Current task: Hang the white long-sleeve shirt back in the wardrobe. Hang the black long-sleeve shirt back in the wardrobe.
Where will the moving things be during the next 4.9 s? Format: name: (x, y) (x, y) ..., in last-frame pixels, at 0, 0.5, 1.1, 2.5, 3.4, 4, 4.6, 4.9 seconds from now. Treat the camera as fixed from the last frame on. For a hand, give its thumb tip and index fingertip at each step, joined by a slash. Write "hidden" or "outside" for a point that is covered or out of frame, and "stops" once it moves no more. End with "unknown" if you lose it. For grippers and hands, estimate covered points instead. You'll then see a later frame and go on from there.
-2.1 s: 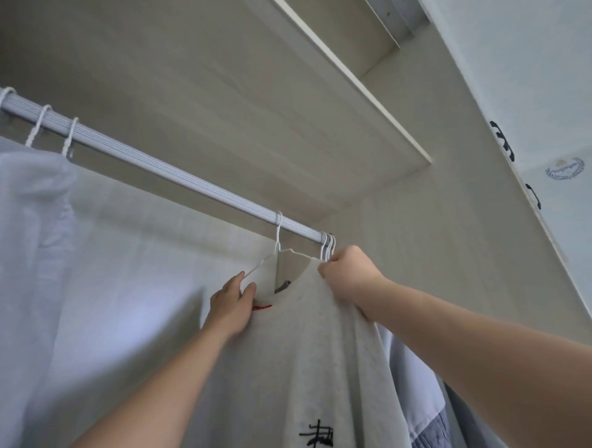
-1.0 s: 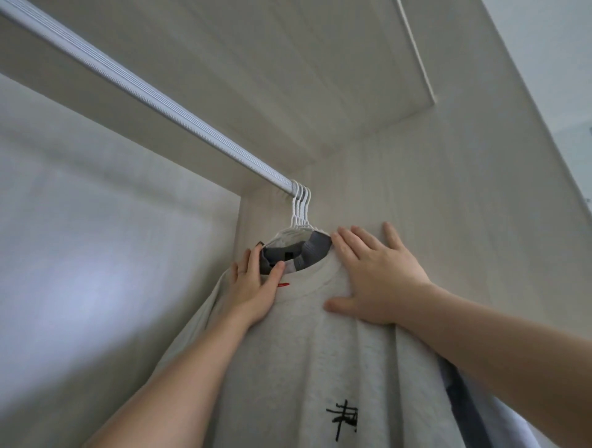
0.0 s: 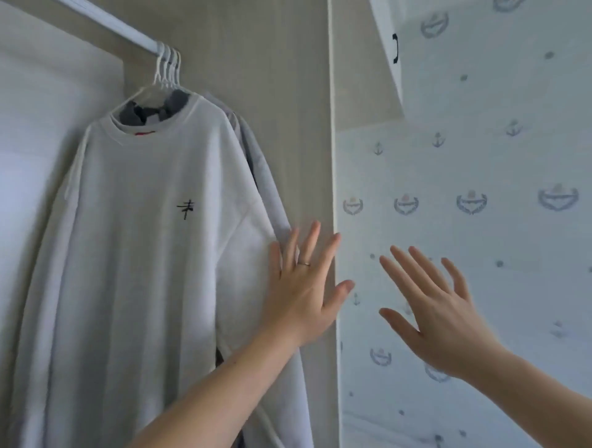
left hand: (351, 278)/(338, 232) outside outside outside outside outside outside outside
right hand: (383, 306)/(384, 258) outside outside outside unknown

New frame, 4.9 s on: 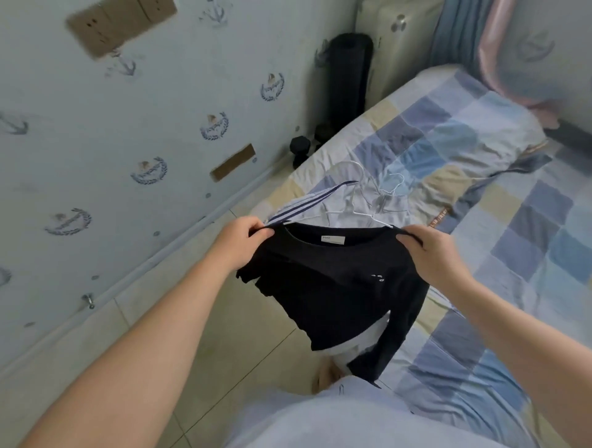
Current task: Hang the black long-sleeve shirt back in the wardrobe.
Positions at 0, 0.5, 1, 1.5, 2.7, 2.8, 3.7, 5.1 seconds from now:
black long-sleeve shirt: (333, 282) (254, 387) outside outside hidden hidden hidden hidden
left hand: (271, 229)/(265, 240) (109, 395)/(114, 398) outside unknown
right hand: (401, 235)/(397, 238) (295, 355)/(294, 349) outside unknown

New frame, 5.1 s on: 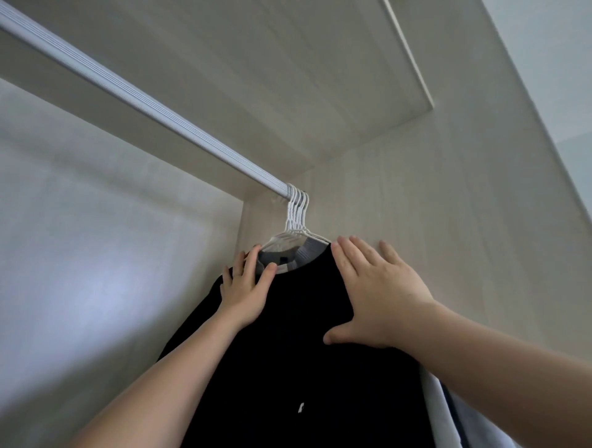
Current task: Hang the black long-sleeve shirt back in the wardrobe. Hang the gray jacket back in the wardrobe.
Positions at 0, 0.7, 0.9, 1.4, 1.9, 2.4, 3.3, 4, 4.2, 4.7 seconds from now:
left hand: (272, 262)/(262, 244) (438, 420)/(399, 332) outside unknown
right hand: (318, 335)/(334, 235) outside/(505, 379) unknown

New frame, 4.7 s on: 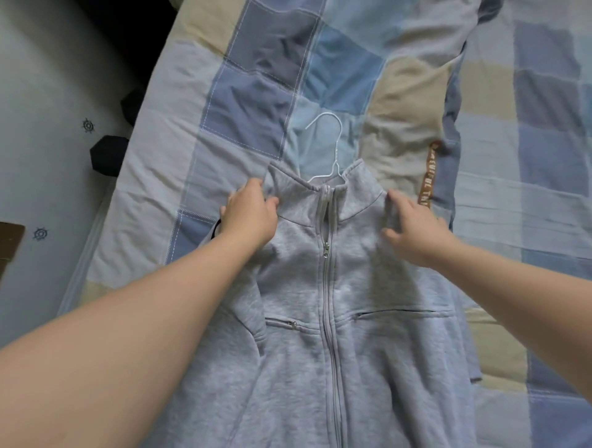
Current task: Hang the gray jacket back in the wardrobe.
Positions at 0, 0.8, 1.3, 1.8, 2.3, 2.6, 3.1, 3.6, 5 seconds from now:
gray zip jacket: (328, 337) outside hidden hidden hidden hidden hidden hidden hidden
right hand: (383, 228)/(390, 187) outside unknown

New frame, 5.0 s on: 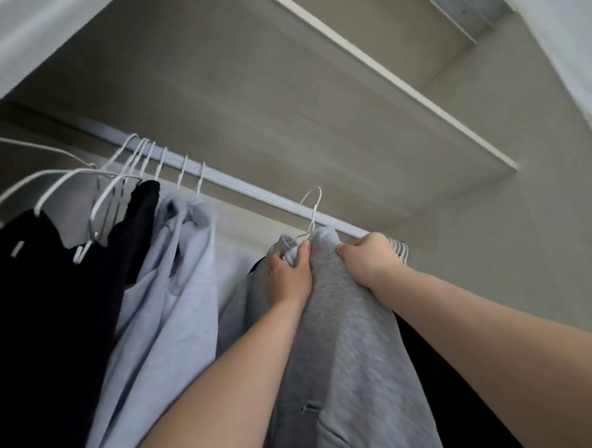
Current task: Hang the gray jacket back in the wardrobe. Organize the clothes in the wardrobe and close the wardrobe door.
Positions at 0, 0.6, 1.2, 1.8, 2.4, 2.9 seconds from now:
gray zip jacket: (342, 360) (327, 369) (388, 390) (433, 409) (433, 420) (434, 336)
left hand: (304, 241)/(286, 248) (302, 263)/(289, 266) (354, 281)/(344, 291) (388, 299)/(374, 297) (387, 300)/(366, 294) (332, 286)/(315, 263)
right hand: (337, 242)/(344, 259) (328, 269)/(333, 259) (368, 323)/(371, 264) (416, 346)/(422, 287) (418, 342)/(428, 287) (364, 267)/(360, 248)

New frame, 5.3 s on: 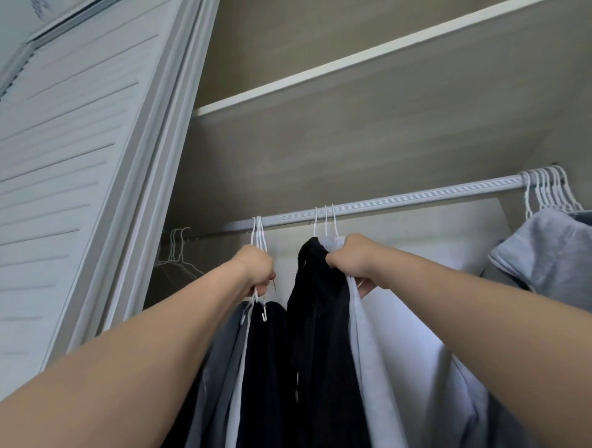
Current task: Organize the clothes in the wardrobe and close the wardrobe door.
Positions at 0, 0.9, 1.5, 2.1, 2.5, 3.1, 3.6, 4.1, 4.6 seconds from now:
bunch of light gray and black tops on hangers: (338, 351) (359, 376) (365, 394) (279, 444) (279, 444) (279, 444) (279, 444) (279, 444) hidden
bunch of dark and gray trousers on hangers: (236, 379) (269, 395) (262, 428) outside outside outside outside hidden hidden
white louvered sliding wardrobe door: (65, 212) (65, 212) (65, 212) outside outside outside outside outside outside
left hand: (266, 264)/(271, 268) (294, 251)/(299, 265) (298, 243)/(288, 271) (54, 269)/(80, 238) outside/(4, 315) outside/(11, 337) (44, 447)/(68, 340) outside/(161, 345) outside/(285, 352)
right hand: (339, 266)/(336, 272) (311, 263)/(321, 267) (318, 251)/(325, 258) (132, 295)/(137, 276) outside/(34, 348) outside/(39, 350) outside/(104, 356) outside/(213, 359) outside/(387, 368)

